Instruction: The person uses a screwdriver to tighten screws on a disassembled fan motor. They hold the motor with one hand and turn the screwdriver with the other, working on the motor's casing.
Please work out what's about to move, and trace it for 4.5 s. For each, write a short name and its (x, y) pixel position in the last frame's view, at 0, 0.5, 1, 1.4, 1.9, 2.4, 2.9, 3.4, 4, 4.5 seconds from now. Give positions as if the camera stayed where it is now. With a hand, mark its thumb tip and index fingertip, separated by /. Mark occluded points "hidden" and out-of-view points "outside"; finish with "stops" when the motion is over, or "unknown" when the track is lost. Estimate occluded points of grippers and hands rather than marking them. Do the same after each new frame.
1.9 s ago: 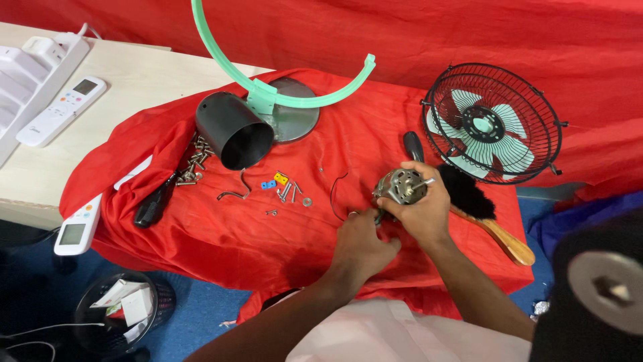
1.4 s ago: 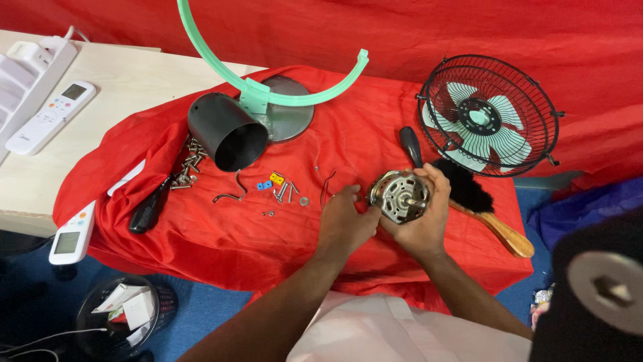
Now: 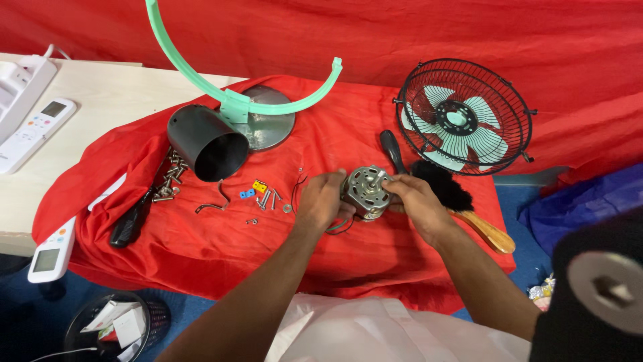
long silver screw: hidden hidden hidden hidden hidden hidden (332, 187) (340, 182) (364, 169) (371, 153)
left hand: (339, 167)/(350, 183) (281, 189)/(275, 178) (273, 197)/(274, 188) (273, 201)/(265, 191) (266, 207)/(259, 205) (260, 206)/(251, 206) (324, 179)/(333, 186) (328, 179)/(336, 182) (292, 167)/(295, 167) (300, 174)/(294, 170)
right hand: (388, 180)/(380, 184) (386, 181)/(383, 174) (384, 180)/(383, 170) (387, 179)/(387, 158) (379, 155)/(374, 147) (372, 167)/(368, 161) (332, 200)/(331, 179) (351, 181)/(351, 173) (371, 173)/(368, 161) (375, 150)/(371, 140)

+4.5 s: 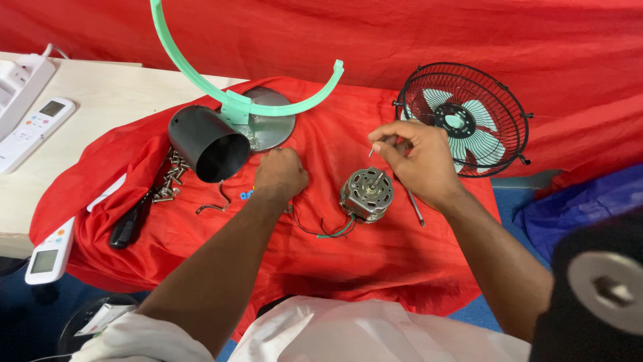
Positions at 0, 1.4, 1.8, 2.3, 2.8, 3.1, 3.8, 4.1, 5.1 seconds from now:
black-handled screwdriver: (404, 183) (404, 183) (404, 183) (404, 183) (404, 183) (404, 183) (396, 161) (396, 153) (404, 105)
long silver screw: (372, 152) (385, 162) (413, 166) (406, 189) (383, 158) (367, 154) hidden hidden hidden
left hand: (300, 173)/(294, 169) (343, 178)/(348, 182) (338, 179)/(343, 182) (327, 177)/(334, 175) (314, 176)/(318, 177) (307, 176)/(289, 160) (356, 187)/(342, 174) (358, 178)/(356, 168) (385, 223)/(363, 165)
right hand: (375, 149)/(372, 139) (396, 156)/(393, 152) (422, 162)/(420, 158) (415, 188)/(412, 181) (396, 162)/(388, 154) (381, 162)/(371, 149) (394, 174)/(389, 148) (394, 175)/(393, 151) (409, 103)/(434, 50)

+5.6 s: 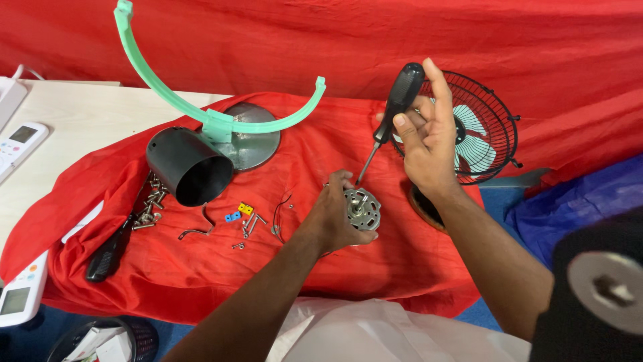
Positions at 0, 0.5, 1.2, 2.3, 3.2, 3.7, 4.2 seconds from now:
black-handled screwdriver: (392, 119) (391, 143) (385, 159) (377, 140) (380, 151) (387, 152) (371, 138)
left hand: (374, 239)/(347, 175) (373, 237)/(352, 172) (372, 236)/(356, 178) (378, 241)/(356, 174) (378, 236)/(366, 186) (380, 228)/(362, 193) (388, 236)/(357, 171)
right hand: (397, 117)/(431, 66) (394, 146)/(424, 98) (386, 166)/(408, 130) (374, 144)/(396, 96) (385, 107)/(375, 117) (404, 103)/(393, 111) (369, 124)/(364, 106)

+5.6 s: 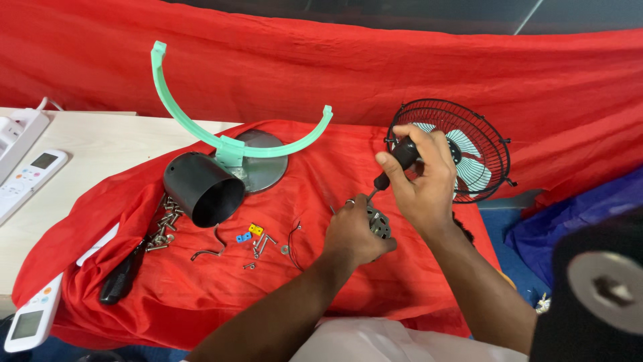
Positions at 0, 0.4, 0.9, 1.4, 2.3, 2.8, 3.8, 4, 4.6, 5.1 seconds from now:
left hand: (390, 245)/(366, 208) (388, 242)/(366, 209) (390, 244)/(366, 206) (393, 248)/(366, 207) (387, 247)/(367, 194) (388, 244)/(368, 207) (389, 243)/(366, 210) (389, 240)/(366, 204) stops
right hand: (380, 154)/(395, 127) (387, 150)/(384, 123) (375, 154)/(393, 132) (390, 153)/(390, 125) (389, 164)/(385, 132) (380, 156)/(396, 131) (380, 157)/(388, 135) (379, 167)/(375, 139) (377, 159)/(391, 137) (394, 172)/(388, 148)

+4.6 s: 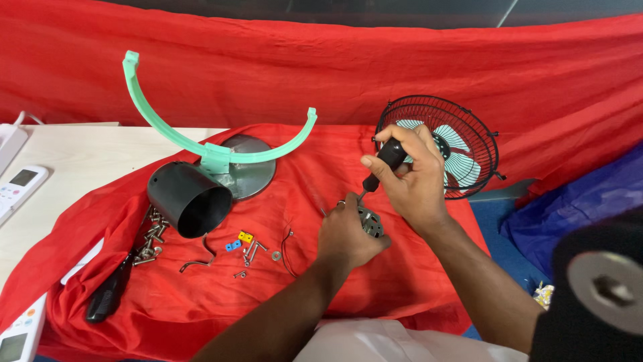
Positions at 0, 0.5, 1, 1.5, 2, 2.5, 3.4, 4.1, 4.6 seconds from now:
black-handled screwdriver: (381, 169) (380, 170) (383, 173) (372, 168) (374, 175) (372, 184) (370, 161) stops
right hand: (363, 158)/(377, 135) (381, 170)/(374, 147) (373, 163)/(385, 141) (376, 167)/(363, 136) (358, 172)/(371, 148) (364, 184)/(372, 155) (368, 154)/(358, 120) (352, 156)/(363, 126) (373, 161)/(367, 127)

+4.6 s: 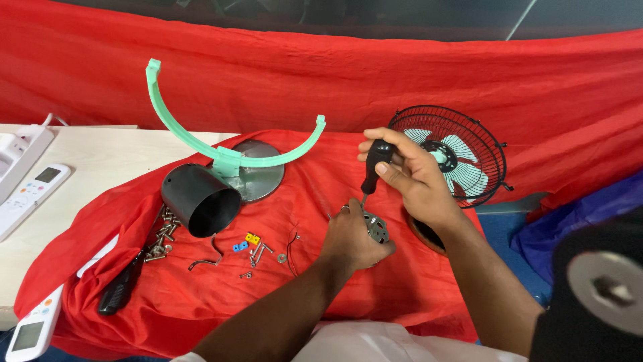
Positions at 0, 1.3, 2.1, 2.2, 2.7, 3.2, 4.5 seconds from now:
black-handled screwdriver: (374, 172) (381, 165) (391, 169) (396, 167) (388, 166) (380, 163) (391, 167)
left hand: (386, 244)/(360, 215) (388, 244)/(364, 210) (388, 242)/(363, 208) (388, 242)/(362, 207) (392, 238)/(367, 206) (388, 244)/(364, 210) (389, 242)/(363, 203)
right hand: (376, 167)/(371, 134) (367, 165)/(386, 126) (384, 161)/(404, 128) (394, 161)/(410, 125) (372, 151)/(395, 121) (366, 159)/(379, 122) (395, 168)/(394, 132)

